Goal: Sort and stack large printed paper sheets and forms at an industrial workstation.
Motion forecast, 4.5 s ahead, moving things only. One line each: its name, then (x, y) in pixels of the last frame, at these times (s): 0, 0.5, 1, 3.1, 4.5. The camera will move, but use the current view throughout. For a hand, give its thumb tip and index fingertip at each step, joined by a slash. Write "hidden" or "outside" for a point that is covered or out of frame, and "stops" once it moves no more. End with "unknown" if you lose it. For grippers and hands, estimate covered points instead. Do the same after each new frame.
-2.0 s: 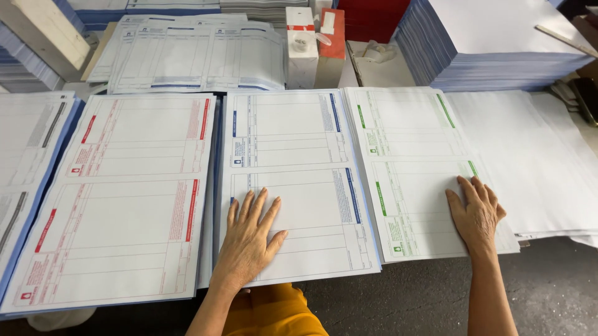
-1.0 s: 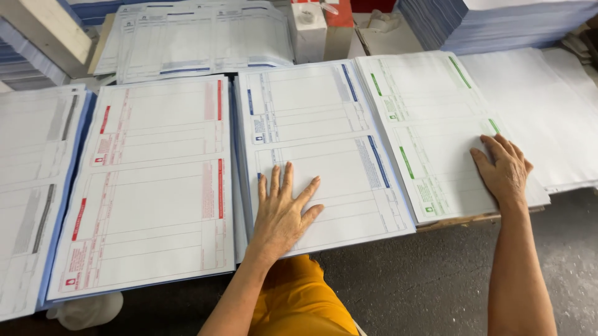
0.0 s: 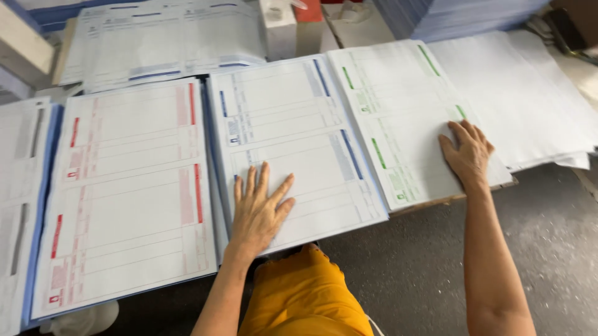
left hand: (295, 201)/(292, 178) (299, 200)/(292, 177) (293, 190)/(292, 172) (224, 118)/(215, 96) outside
right hand: (440, 139)/(451, 123) (443, 138)/(453, 123) (443, 137)/(454, 123) (244, 51)/(246, 51) outside

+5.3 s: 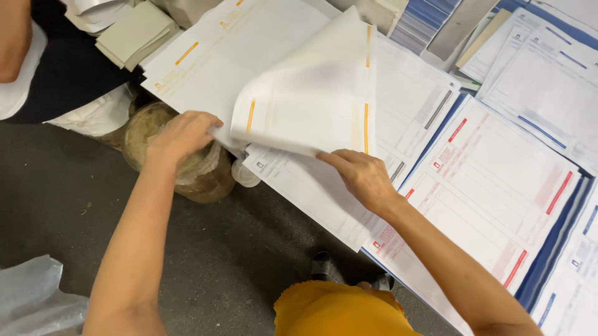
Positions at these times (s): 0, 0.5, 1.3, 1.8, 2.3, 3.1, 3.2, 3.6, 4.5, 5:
sheaf of printed forms with orange-marked top sheet: (313, 98) (302, 92) (341, 99) (406, 153) (397, 156) (482, 126) (531, 137) (526, 223) outside outside
set of printed forms with orange-marked top sheet: (224, 65) (238, 86) (263, 119) (265, 98) (240, 76) (292, 116) (301, 127) (317, 145) (421, 194) (449, 217)
left hand: (209, 134)/(220, 123) (272, 162)/(305, 135) (264, 185)/(293, 161) (200, 138)/(210, 125) (200, 113)/(185, 70) (296, 215)/(313, 195) (304, 234)/(317, 206) (322, 241)/(333, 228) (389, 285)/(406, 282) (404, 291)/(393, 286)
right hand: (335, 163)/(318, 152) (314, 158)/(308, 161) (348, 150)/(346, 123) (335, 239)/(340, 218) (342, 216)/(340, 202) (540, 186)/(540, 161) (538, 231)/(513, 214) (413, 311)/(419, 300) outside outside

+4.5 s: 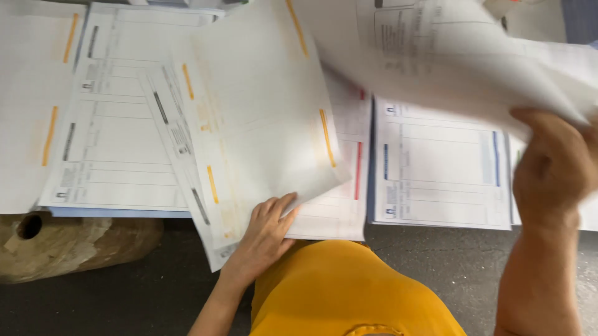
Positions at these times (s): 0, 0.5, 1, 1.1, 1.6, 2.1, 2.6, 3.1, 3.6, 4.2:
sheaf of printed forms with orange-marked top sheet: (448, 56) (473, 127) (483, 127) (483, 131) outside outside outside outside outside outside
set of printed forms with orange-marked top sheet: (257, 126) (298, 132) (309, 106) (321, 96) (433, 119) (466, 117) (502, 103) (565, 112) (532, 181) hidden
left hand: (279, 222)/(292, 210) (297, 219)/(289, 221) (307, 174)/(305, 147) (328, 167)/(331, 137) (452, 211)/(465, 201) (475, 212)/(469, 211) (479, 180)/(469, 168) (596, 205)/outside (585, 209)/(569, 207) outside
right hand: (524, 122)/(511, 116) (466, 242)/(467, 230) (471, 222)/(482, 225) (475, 213)/(478, 217) outside outside outside outside outside outside

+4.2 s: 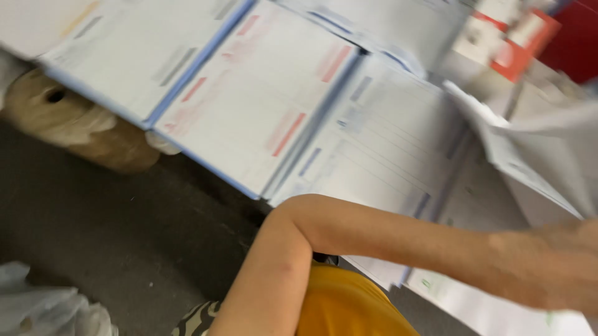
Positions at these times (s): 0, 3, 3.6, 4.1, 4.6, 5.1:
sheaf of printed forms with orange-marked top sheet: (537, 154) hidden hidden (449, 166) (449, 178) (449, 187)
set of printed forms with orange-marked top sheet: hidden (120, 39) (134, 43) (190, 67) (228, 85) (235, 89)
left hand: (560, 248)/(556, 247) (129, 125)/(132, 121) (124, 91)/(123, 94) (204, 154)/(214, 152) (217, 163)/(217, 163) (203, 133)/(200, 118)

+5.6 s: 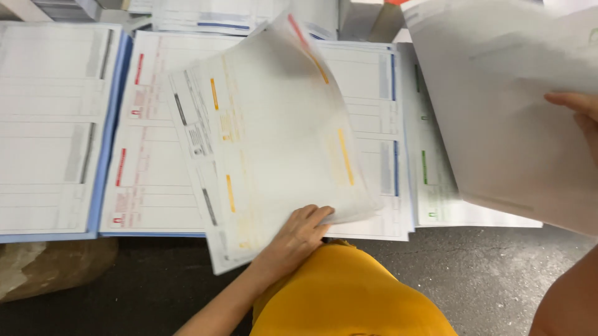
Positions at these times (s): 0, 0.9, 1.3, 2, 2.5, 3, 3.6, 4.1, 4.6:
sheaf of printed forms with orange-marked top sheet: (514, 112) (568, 84) outside (505, 106) (511, 87) (511, 119) (544, 92) (556, 91) (535, 90)
set of printed forms with orange-marked top sheet: (276, 149) (342, 130) (420, 131) (458, 173) hidden hidden hidden hidden hidden
left hand: (321, 235)/(323, 227) (324, 188)/(331, 175) (447, 214)/(454, 210) (479, 208)/(481, 207) (533, 137)/(528, 136) (360, 81)/(319, 56) (398, 87)/(401, 75) (403, 103)/(399, 73) (374, 106)/(352, 71)

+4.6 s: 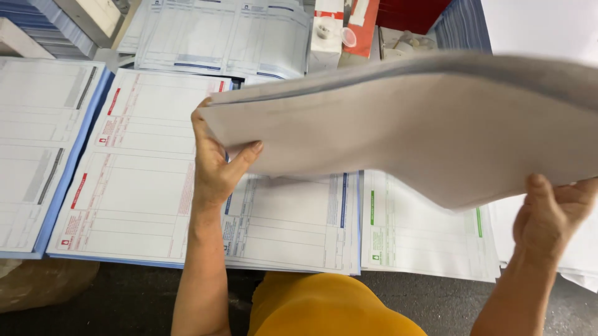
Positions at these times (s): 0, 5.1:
left hand: (258, 135)/(233, 103) (260, 177)/(250, 143)
right hand: (535, 173)/(563, 156) (410, 90)/(411, 78)

